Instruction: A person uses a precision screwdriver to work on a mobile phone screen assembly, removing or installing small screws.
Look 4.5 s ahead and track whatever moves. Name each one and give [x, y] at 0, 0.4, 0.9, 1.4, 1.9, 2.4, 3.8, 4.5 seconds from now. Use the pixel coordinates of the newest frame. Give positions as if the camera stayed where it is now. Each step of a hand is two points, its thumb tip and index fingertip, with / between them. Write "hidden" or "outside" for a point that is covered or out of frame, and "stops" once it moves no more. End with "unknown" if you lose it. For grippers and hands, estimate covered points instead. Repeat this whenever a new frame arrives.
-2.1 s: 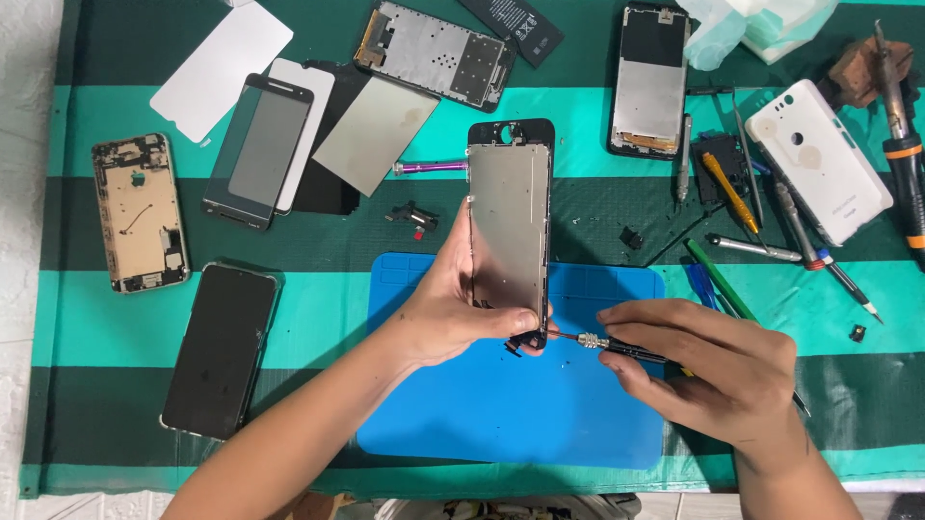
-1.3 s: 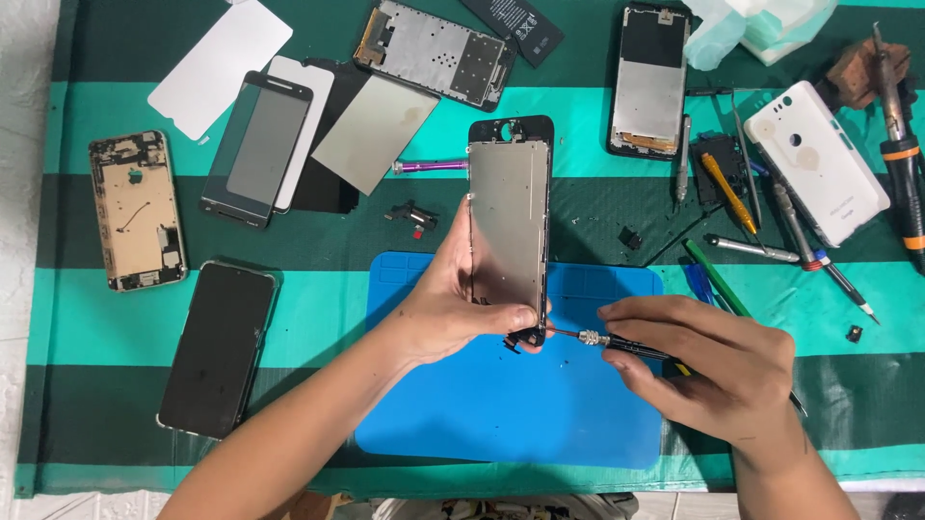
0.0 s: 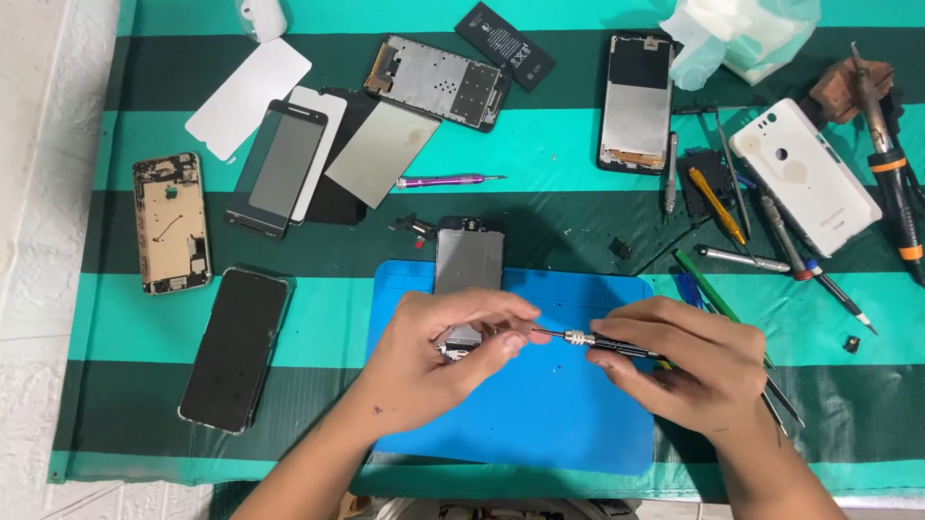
black phone screen assembly with metal backplate: [468, 277] [468, 277] [468, 277] [468, 277] [468, 277] [468, 277] [468, 277] [515, 295]
black precision screwdriver with silver collar: [610, 344] [607, 348] [604, 354] [596, 364] [594, 375] [591, 376] [605, 356] [633, 335]
left hand: [522, 340]/[539, 318] [520, 336]/[532, 330] [520, 330]/[532, 328] [504, 340]/[514, 333] [510, 355]/[516, 345] [510, 356]/[515, 346] [484, 302]/[428, 281] [499, 311]/[478, 276]
right hand: [591, 354]/[599, 334] [588, 358]/[593, 338] [590, 368]/[597, 346] [583, 379]/[591, 354] [578, 390]/[591, 364] [584, 391]/[589, 365] [589, 369]/[602, 345] [626, 323]/[621, 326]

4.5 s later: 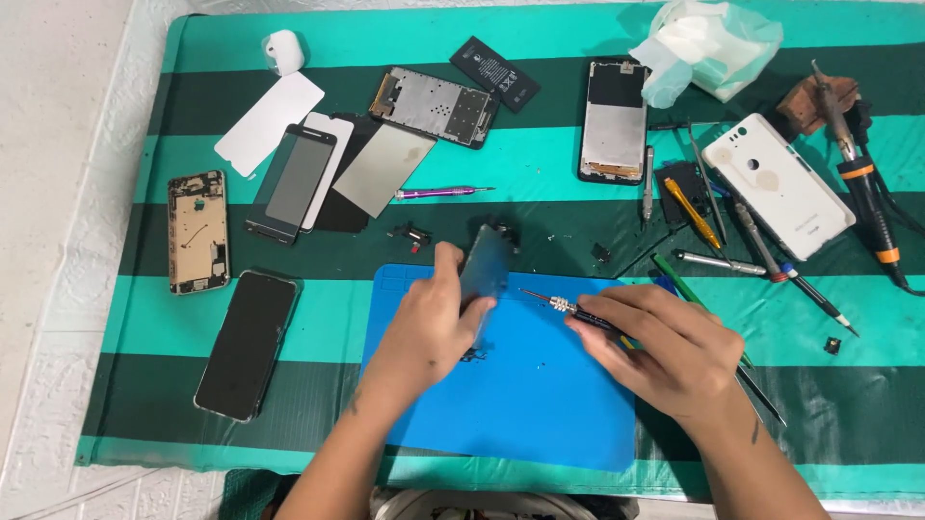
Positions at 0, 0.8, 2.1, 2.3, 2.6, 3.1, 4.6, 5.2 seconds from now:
black phone screen assembly with metal backplate: [484, 282] [465, 226] [453, 227] [452, 227] [457, 230] [455, 229] [435, 223] [437, 225]
black precision screwdriver with silver collar: [590, 318] [555, 332] [542, 336] [541, 335] [542, 333] [544, 333] [562, 333] [557, 334]
left hand: [482, 307]/[464, 275] [477, 298]/[465, 205] [480, 311]/[464, 210] [483, 311]/[465, 208] [486, 315]/[468, 213] [486, 313]/[461, 209] [481, 305]/[449, 215] [485, 309]/[460, 227]
right hand: [584, 307]/[578, 309] [558, 337]/[556, 315] [542, 355]/[540, 326] [542, 351]/[540, 324] [539, 355]/[539, 326] [544, 353]/[540, 325] [558, 347]/[541, 329] [557, 354]/[534, 335]

